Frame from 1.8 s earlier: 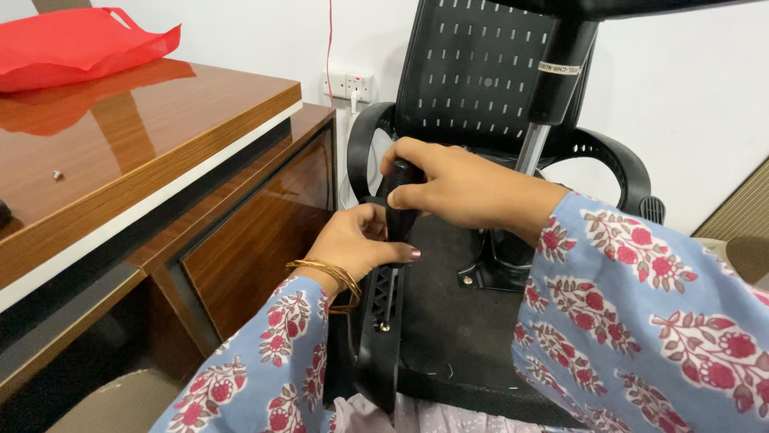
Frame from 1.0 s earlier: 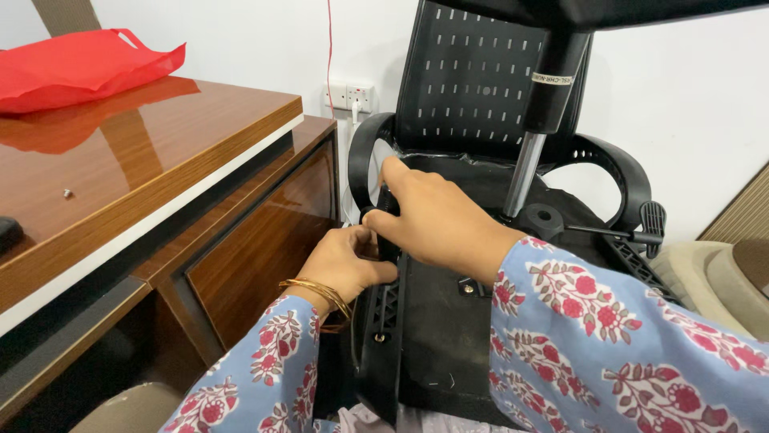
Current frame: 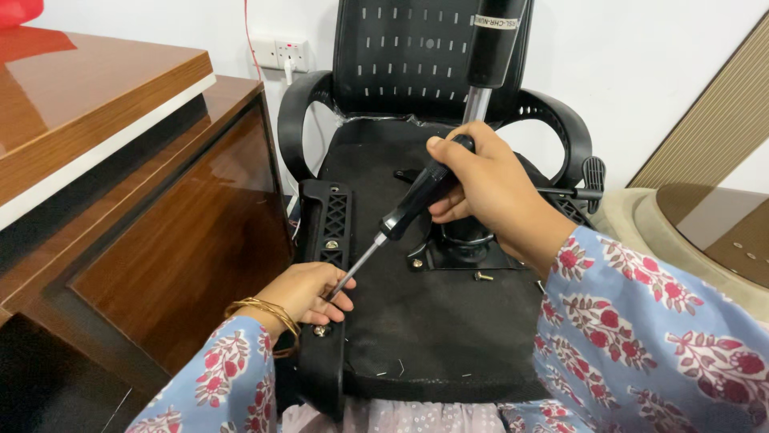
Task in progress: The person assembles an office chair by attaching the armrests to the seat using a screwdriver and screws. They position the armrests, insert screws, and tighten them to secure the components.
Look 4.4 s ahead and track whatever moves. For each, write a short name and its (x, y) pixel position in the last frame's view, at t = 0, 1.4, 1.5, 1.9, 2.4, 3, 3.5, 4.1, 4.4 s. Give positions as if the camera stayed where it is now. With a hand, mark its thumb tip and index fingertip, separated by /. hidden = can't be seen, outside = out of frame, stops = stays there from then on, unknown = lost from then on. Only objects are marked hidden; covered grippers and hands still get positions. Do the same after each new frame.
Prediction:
black-handled screwdriver: (402, 214) (504, 197) (500, 194) (477, 192) (425, 156) (381, 164) (390, 239) (443, 249) (443, 249)
left hand: (336, 269)/(350, 282) (368, 244)/(345, 219) (369, 249)/(341, 220) (372, 243)/(341, 220) (355, 240)/(327, 207) (351, 241)/(319, 210) (364, 236)/(347, 213) (452, 274)/(444, 257) (476, 281)/(469, 271)
right hand: (433, 144)/(441, 154) (527, 165)/(531, 171) (524, 163)/(528, 170) (503, 165)/(510, 168) (468, 132)/(480, 129) (416, 164)/(433, 148) (403, 281)/(418, 246) (491, 287)/(492, 271) (486, 282)/(484, 285)

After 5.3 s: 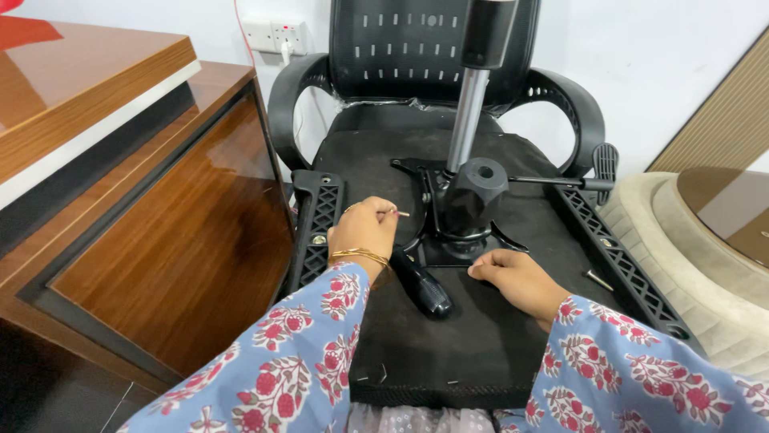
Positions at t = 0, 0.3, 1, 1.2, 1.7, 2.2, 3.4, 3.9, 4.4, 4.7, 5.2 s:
brass-coloured screw: (400, 214) (444, 230) (466, 280) (472, 287) hidden hidden (409, 178) (407, 196) hidden hidden hidden
left hand: (396, 212)/(394, 214) (446, 235)/(436, 237) (463, 275)/(453, 264) (465, 279)/(460, 278) (458, 256)/(449, 256) (416, 223)/(406, 218) (404, 180)/(409, 175) (404, 202)/(407, 193) (395, 155)/(401, 154) (401, 165)/(405, 168) (397, 159)/(401, 164)
right hand: (476, 270)/(476, 278) (480, 273)/(480, 279) (482, 275)/(482, 280) (485, 277)/(484, 282) (484, 275)/(481, 278) (482, 270)/(482, 276) (490, 189)/(478, 194) (454, 200)/(474, 176) (454, 194)/(474, 167) (459, 200)/(474, 178) (460, 197)/(476, 179)

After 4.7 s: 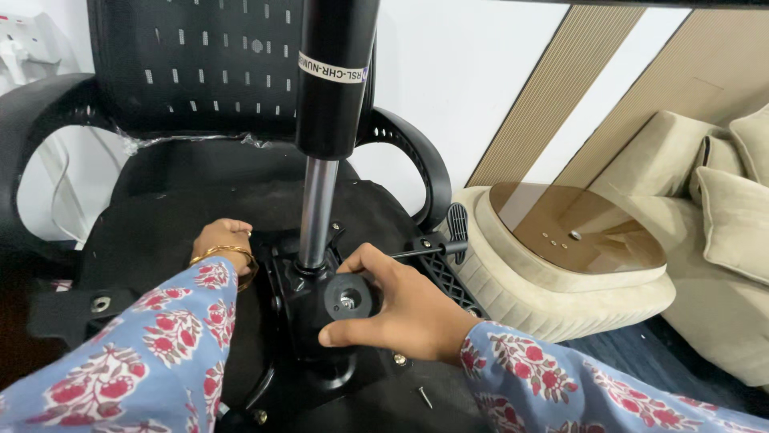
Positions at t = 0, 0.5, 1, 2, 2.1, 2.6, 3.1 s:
left hand: (242, 231)/(249, 232) (236, 221)/(242, 226) (237, 217)/(242, 214) (225, 228)/(229, 223) (221, 226)/(224, 227) (230, 230)/(230, 240) (229, 229)/(230, 235)
right hand: (327, 342)/(342, 288) (328, 334)/(344, 288) (326, 325)/(342, 283) stops

